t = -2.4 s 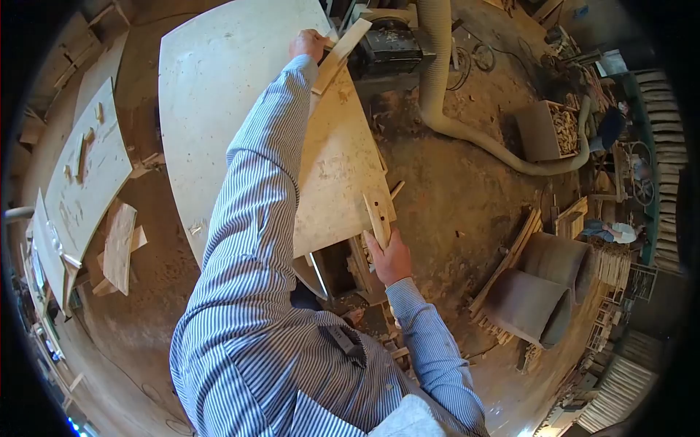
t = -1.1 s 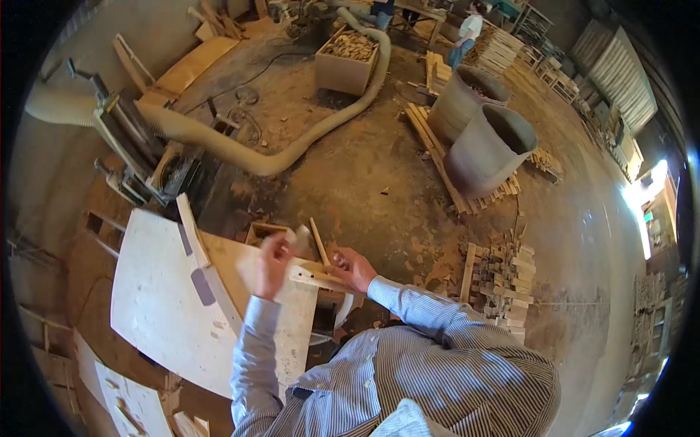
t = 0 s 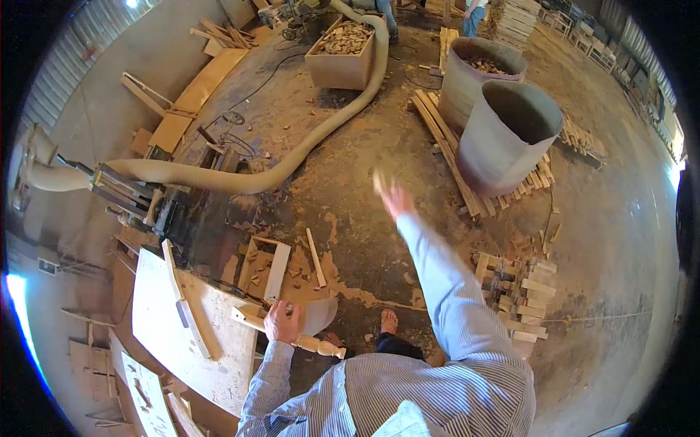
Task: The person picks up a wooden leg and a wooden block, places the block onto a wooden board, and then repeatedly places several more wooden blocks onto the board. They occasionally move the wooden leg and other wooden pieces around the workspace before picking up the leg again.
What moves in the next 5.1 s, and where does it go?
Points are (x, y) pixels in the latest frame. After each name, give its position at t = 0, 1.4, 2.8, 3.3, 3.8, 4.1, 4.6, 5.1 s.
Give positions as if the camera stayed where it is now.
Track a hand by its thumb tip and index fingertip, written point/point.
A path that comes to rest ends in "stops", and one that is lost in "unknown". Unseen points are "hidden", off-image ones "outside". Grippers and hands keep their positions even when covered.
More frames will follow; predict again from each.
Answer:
turned wooden leg with holes: (290, 333) (300, 346) (307, 337) (305, 336) (303, 347) (296, 351) (242, 338) (278, 330)
bundle of wooden blocks: hidden (496, 399) (513, 382) (508, 390) (475, 390) (425, 375) (256, 369) (166, 364)
left hand: (299, 307)/(289, 303) (311, 321)/(302, 313) (348, 325)/(331, 319) (343, 324)/(327, 317) (355, 337)/(339, 327) (376, 354)/(365, 329) (254, 383)/(252, 346) (172, 361)/(164, 365)
right hand: (379, 195)/(389, 189) (381, 426)/(385, 426) (512, 381)/(507, 381) (507, 389)/(505, 388) (471, 390)/(471, 385) (423, 379)/(429, 357) (276, 370)/(279, 342) (303, 360)/(312, 334)

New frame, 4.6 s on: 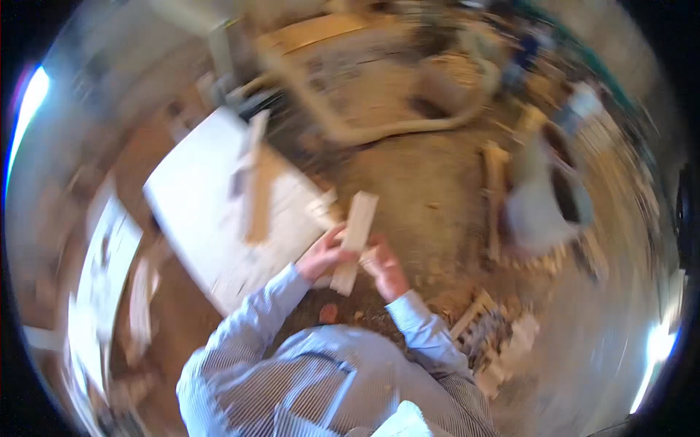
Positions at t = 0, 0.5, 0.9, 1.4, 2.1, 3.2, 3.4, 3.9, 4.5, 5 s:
turned wooden leg with holes: (331, 217) (346, 238) (342, 234) (353, 237) (393, 268) hidden hidden hidden (395, 269) (325, 228)
bundle of wooden blocks: (354, 243) (187, 216) (170, 201) stops
bundle of wooden blocks: hidden hidden hidden hidden hidden (462, 399) (462, 399) (459, 408) (455, 323) (352, 240)
left hand: (346, 254)/(349, 225) (196, 217)/(176, 219) (186, 203)/(162, 206) (210, 161)/(198, 160) (434, 296)/(428, 281) (419, 283)/(395, 269) (416, 281)/(394, 265) (418, 283)/(397, 269) (449, 326)/(447, 302) (343, 278)/(340, 243)
right hand: (366, 256)/(375, 234) (362, 273)/(384, 253) (361, 273)/(384, 251) (365, 275)/(392, 255) (459, 404)/(459, 397) (473, 401)/(465, 402) (473, 400)/(465, 401) (467, 409)/(462, 408) (465, 330)/(471, 316) (359, 269)/(369, 244)

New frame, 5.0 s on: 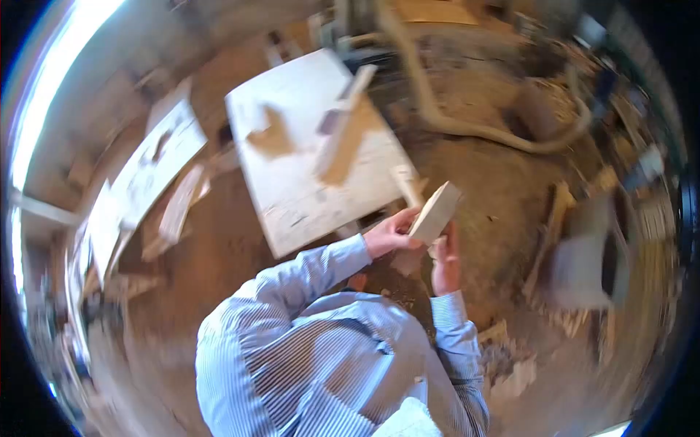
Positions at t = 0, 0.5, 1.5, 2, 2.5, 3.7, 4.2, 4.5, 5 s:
turned wooden leg with holes: (411, 191) (419, 206) (418, 206) (419, 207) (417, 208) (418, 209) (414, 209) (413, 209) (418, 213)
bundle of wooden blocks: (434, 212) (285, 144) (270, 107) stops
left hand: (416, 245)/(420, 210) (287, 150)/(267, 139) (288, 105)/(273, 97) (297, 105)/(280, 94) (358, 159)/(349, 138) (359, 167)/(355, 138) (341, 147)/(335, 129) (287, 118)/(275, 108) (287, 118)/(275, 104)
right hand: (433, 242)/(447, 223) (416, 242)/(443, 227) (415, 238)/(441, 223) (416, 239)/(443, 226) (423, 243)/(443, 229) (426, 249)/(438, 238) (423, 248)/(436, 239) (422, 247)/(437, 239) (422, 247)/(434, 247)

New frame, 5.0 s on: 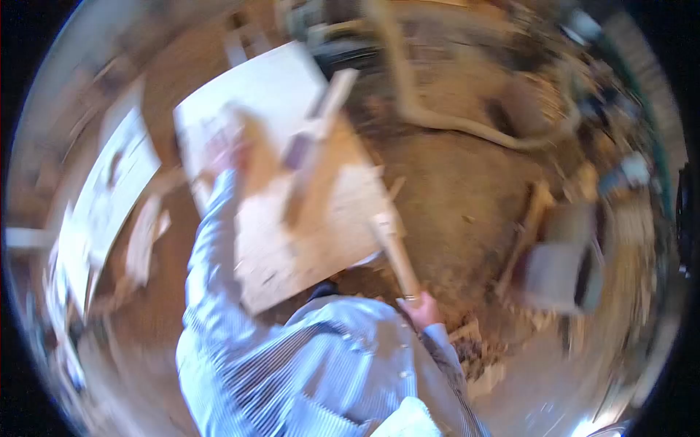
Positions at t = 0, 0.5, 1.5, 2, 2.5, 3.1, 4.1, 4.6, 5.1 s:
turned wooden leg with holes: (396, 257) (400, 258) (395, 260) (395, 259) (397, 260) (386, 247) (362, 192) (378, 226) (394, 255)
sliding plywood board with fence: (284, 175) (284, 175) (284, 175) (284, 175) (290, 164) (278, 154) (267, 125) (269, 144) (279, 165)
single wooden block: hidden (240, 114) (312, 102) (317, 96) (320, 95) (315, 85) (292, 59) (302, 76) (306, 85)
left hand: (245, 141)/(230, 124) (267, 132)/(260, 117) (303, 113)/(298, 110) (313, 107)/(308, 108) (329, 118)/(307, 104) (328, 107)/(304, 98) (309, 73)/(289, 69) (301, 85)/(293, 88) (302, 100)/(299, 93)
right hand: (400, 302)/(412, 295) (400, 302)/(417, 296) (401, 302)/(416, 292) (402, 301)/(415, 293) (403, 304)/(412, 290) (393, 287)/(405, 277) (366, 230)/(382, 225) (383, 265)/(398, 256) (396, 295)/(411, 284)

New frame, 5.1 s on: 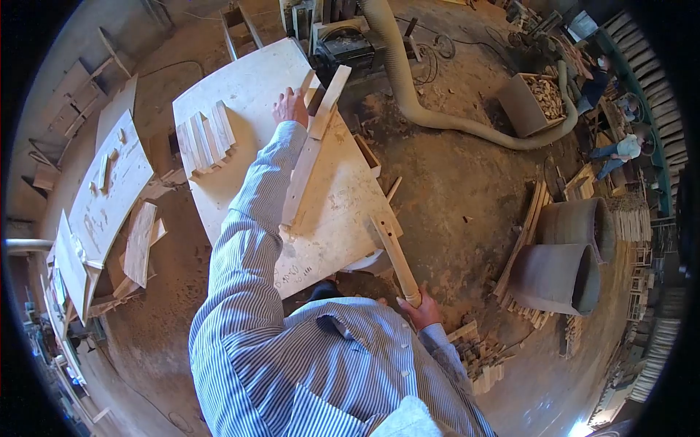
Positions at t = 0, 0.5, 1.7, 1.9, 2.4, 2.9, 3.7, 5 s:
turned wooden leg with holes: (397, 260) (402, 274) (380, 223) (374, 208) (367, 196) (378, 220) (386, 235) (358, 182)
sliding plywood board with fence: (279, 166) (285, 177) (268, 141) (264, 133) (263, 120) (267, 135) (278, 166) (267, 127)
single wooden block: (307, 84) (325, 104) (304, 66) (298, 60) (294, 54) (299, 69) (318, 92) (301, 56)
left hand: (303, 100)/(300, 93) (316, 119)/(312, 117) (300, 73)/(298, 73) (296, 64)/(294, 66) (292, 59)/(288, 60) (299, 71)/(296, 70) (312, 99)/(308, 97) (297, 60)/(293, 62)
right hand: (399, 302)/(414, 289) (406, 316)/(419, 303) (382, 264)/(398, 257) (375, 249)/(391, 244) (369, 235)/(386, 230) (382, 262)/(397, 254) (381, 247)/(397, 245) (352, 190)/(372, 193)

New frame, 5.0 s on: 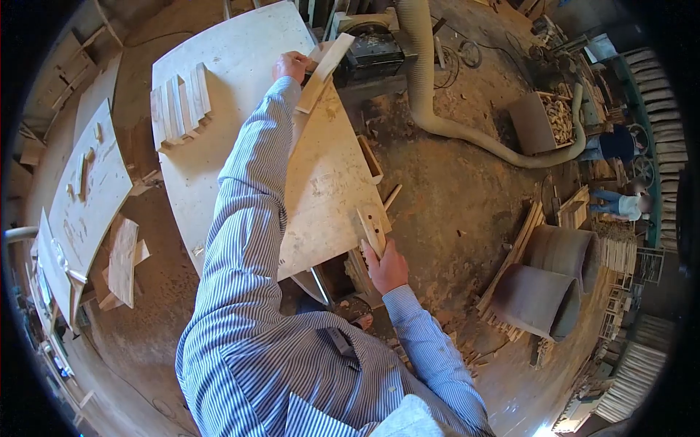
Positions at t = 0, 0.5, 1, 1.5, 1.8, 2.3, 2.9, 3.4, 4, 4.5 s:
turned wooden leg with holes: (373, 233) (369, 221) (381, 255) (392, 283) (394, 290) (390, 281) (378, 244) (369, 218) (383, 254) (395, 284)
sliding plywood board with fence: (266, 137) (264, 132) (272, 159) (282, 195) (284, 200) (279, 190) (268, 149) (262, 129) (285, 165) (282, 194)
single wooden block: (316, 56) (309, 51) (318, 75) (331, 108) (339, 106) (340, 92) (325, 60) (312, 48) (317, 73) (335, 95)
left hand: (311, 60)/(305, 61) (308, 53)/(304, 55) (317, 77)/(310, 72) (325, 119)/(318, 117) (331, 109)/(324, 110) (334, 96)/(327, 98) (320, 62)/(313, 65) (313, 45)/(304, 48) (318, 70)/(308, 76) (336, 100)/(320, 89)
right hand: (366, 245)/(385, 245) (362, 238)/(382, 238) (375, 271)/(392, 266) (385, 301)/(399, 295) (388, 306)/(402, 298) (385, 299)/(402, 291) (372, 259)/(388, 255) (362, 236)/(380, 238) (377, 274)/(390, 270) (390, 302)/(405, 300)

